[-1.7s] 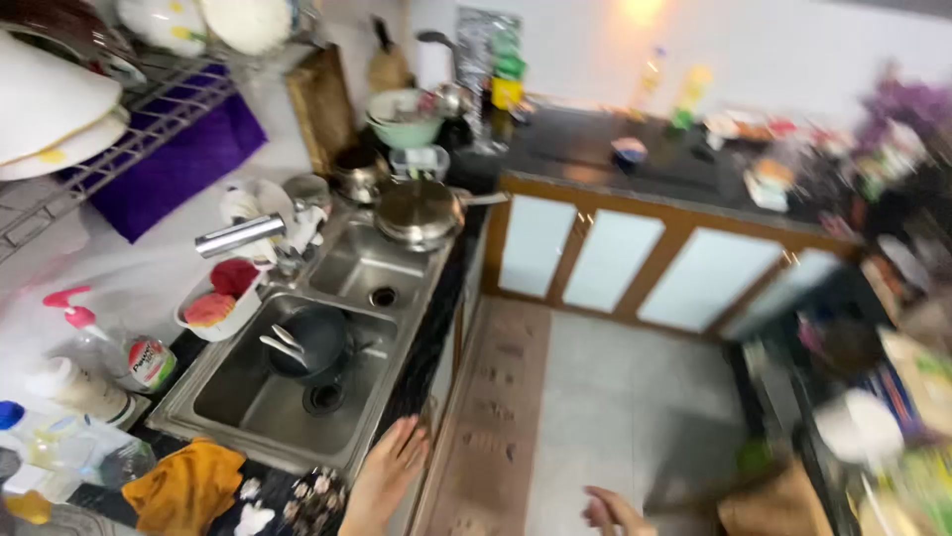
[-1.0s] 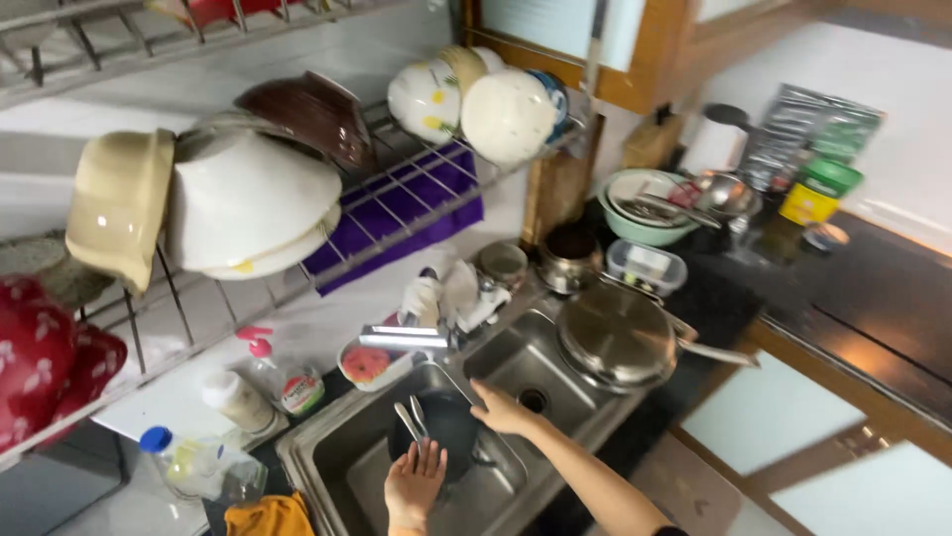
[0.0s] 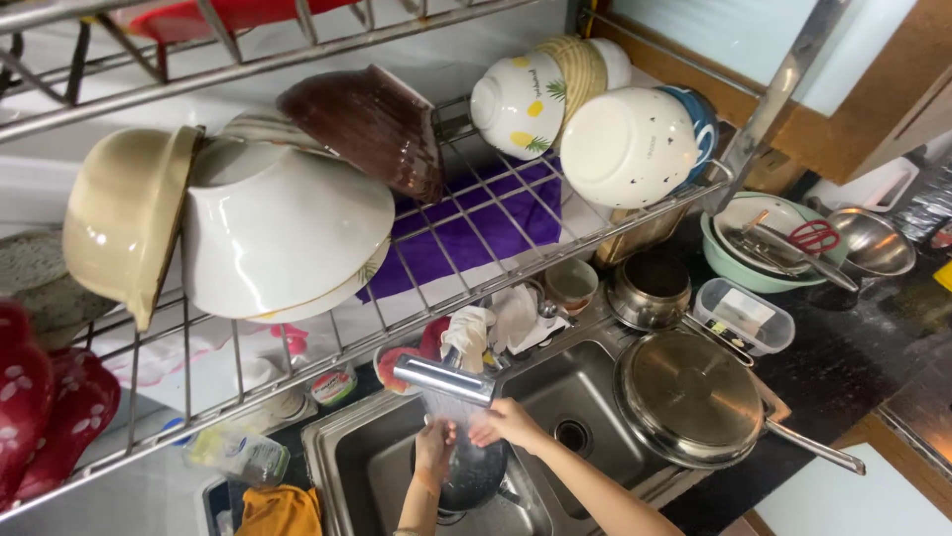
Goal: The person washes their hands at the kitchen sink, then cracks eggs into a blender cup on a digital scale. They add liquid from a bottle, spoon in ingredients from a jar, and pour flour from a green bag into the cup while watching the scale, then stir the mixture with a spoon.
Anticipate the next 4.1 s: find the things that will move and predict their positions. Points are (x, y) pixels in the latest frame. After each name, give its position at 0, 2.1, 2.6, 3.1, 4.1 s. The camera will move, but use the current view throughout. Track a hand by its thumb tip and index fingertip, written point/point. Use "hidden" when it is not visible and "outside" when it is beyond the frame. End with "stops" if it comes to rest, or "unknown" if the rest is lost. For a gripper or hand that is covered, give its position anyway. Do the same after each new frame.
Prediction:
left hand: (449, 424)/(454, 423) outside outside unknown
right hand: (480, 417)/(476, 420) outside unknown

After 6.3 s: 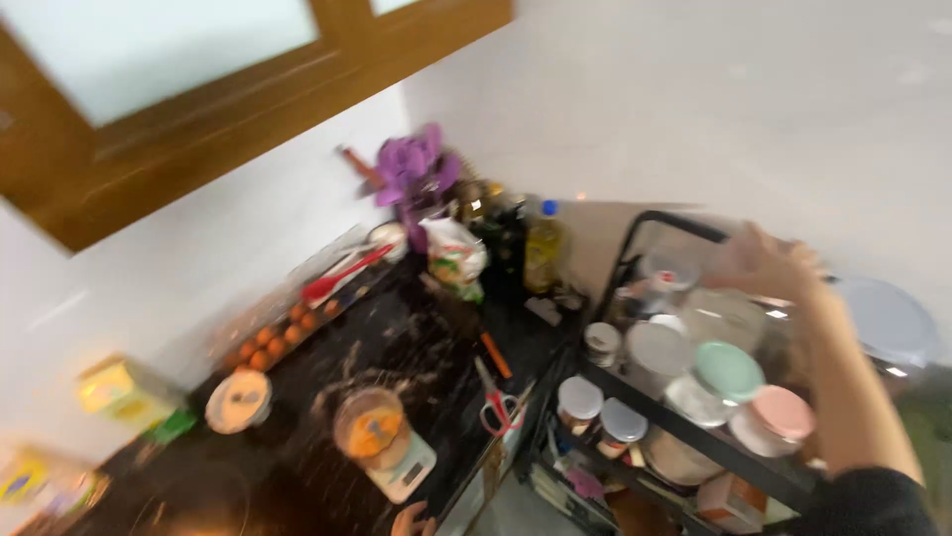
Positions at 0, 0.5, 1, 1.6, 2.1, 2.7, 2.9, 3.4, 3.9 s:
large clear jar of white granules: (729, 310) (658, 348) (548, 407) outside outside outside outside outside outside
large pink jar lid: (747, 262) (702, 301) (624, 369) outside outside outside outside outside outside
left hand: (433, 509)/(421, 497) (435, 491)/(415, 457) (436, 492)/(429, 482) outside outside outside outside outside outside

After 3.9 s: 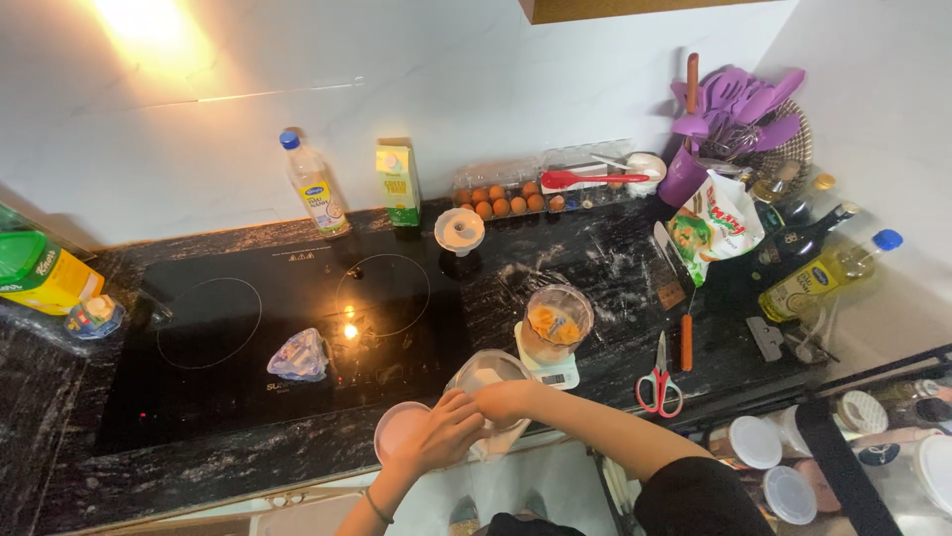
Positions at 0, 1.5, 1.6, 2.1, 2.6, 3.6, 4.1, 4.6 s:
large clear jar of white granules: (491, 405) (521, 432) stops
white plastic scoop spoon: hidden hidden hidden (552, 367) (551, 353) (566, 325) hidden hidden
left hand: (488, 436)/(476, 430) (578, 422)/(566, 413) (571, 417)/(562, 406) (548, 403)/(532, 398) (550, 395)/(538, 392) (546, 397)/(535, 396) stops
right hand: (489, 431)/(488, 421) (557, 406)/(547, 396) (558, 392)/(551, 389) (576, 359)/(563, 357) (598, 347)/(584, 343) (612, 339)/(593, 321) (515, 388)/(511, 381) (514, 390)/(508, 376)

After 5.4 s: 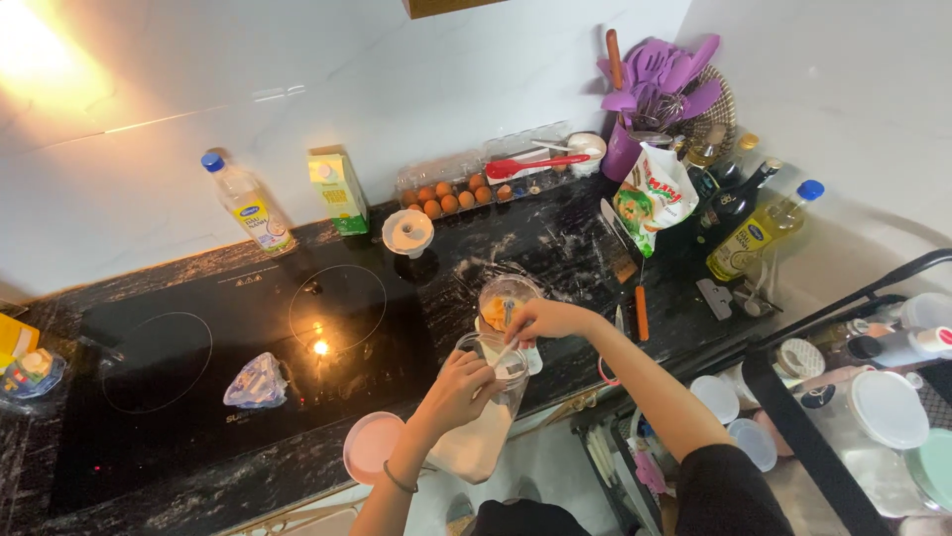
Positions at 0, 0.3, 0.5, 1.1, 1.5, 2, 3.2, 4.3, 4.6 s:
white plastic scoop spoon: (506, 356) (508, 345) (516, 311) (521, 287) (505, 361) hidden (499, 343) (508, 330) (490, 349)
right hand: (520, 342)/(508, 346) (541, 324)/(529, 325) (558, 301)/(546, 300) (562, 295)/(549, 282) (514, 352)/(494, 353) (481, 390)/(466, 378) (532, 316)/(519, 320) (536, 317)/(523, 310) (477, 376)/(472, 374)

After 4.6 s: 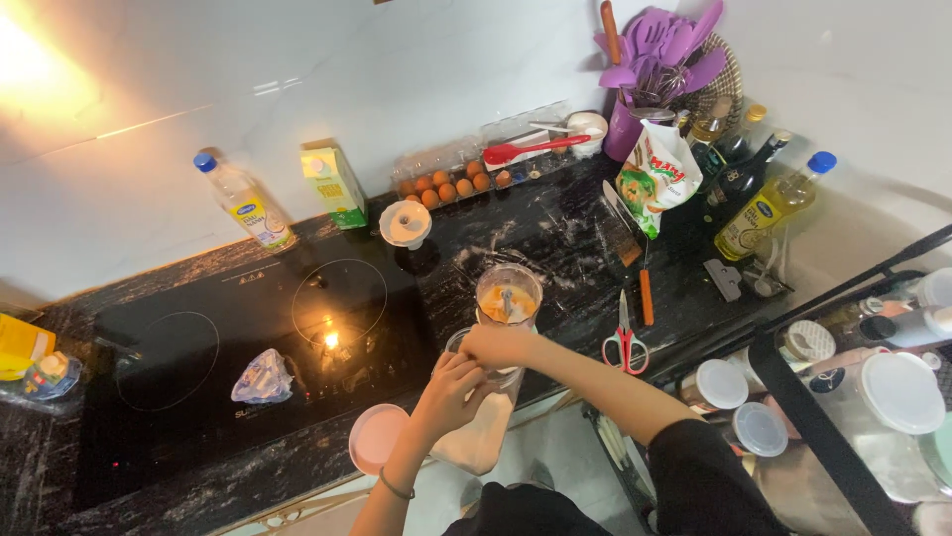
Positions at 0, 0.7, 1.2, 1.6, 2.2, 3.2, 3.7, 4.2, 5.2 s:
large clear jar of white granules: (478, 412) (465, 392) (457, 393) (458, 392) (468, 403) (438, 415) (602, 443) outside outside
large pink jar lid: (381, 439) (381, 439) (380, 439) (390, 389) (447, 389) (435, 395) (641, 385) outside outside
white plastic scoop spoon: (603, 336) outside stops
left hand: (494, 388)/(480, 387) (482, 418)/(469, 415) (385, 474)/(387, 440) (363, 386)/(364, 367) (483, 398)/(469, 334) (407, 391)/(421, 377) unknown
right hand: (474, 368)/(470, 366) (472, 379)/(457, 365) (486, 469)/(508, 367) (463, 445)/(502, 360) (464, 447)/(501, 362) (436, 454)/(414, 373) (602, 444)/(641, 333) outside outside

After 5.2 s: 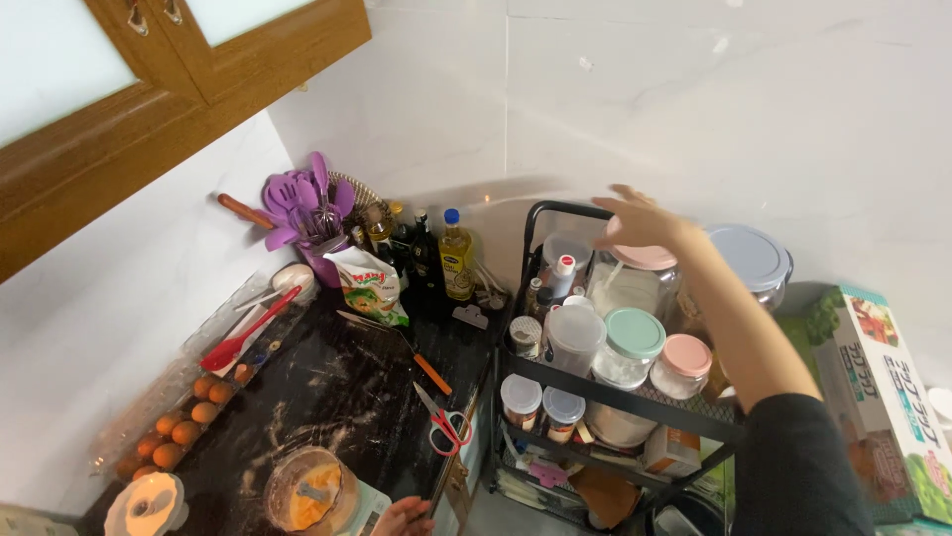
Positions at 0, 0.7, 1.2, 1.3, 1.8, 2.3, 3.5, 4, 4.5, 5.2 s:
small clear container of pink salt: (564, 262) (534, 229) (350, 497) outside outside outside outside outside outside outside
round translucent container lid: (567, 247) (538, 198) (346, 471) outside outside hidden outside stops
small white salt spoon: hidden hidden hidden hidden outside hidden outside outside (283, 482) (283, 469)
left hand: (397, 506)/(414, 487) outside/(393, 523) (399, 511)/(324, 468) outside/(361, 519) outside outside outside outside outside outside
right hand: (607, 260)/(599, 209) (520, 230)/(554, 167) (370, 533)/(312, 442) outside outside outside outside (288, 515)/(281, 514) (307, 457)/(300, 452) (306, 448)/(304, 439)

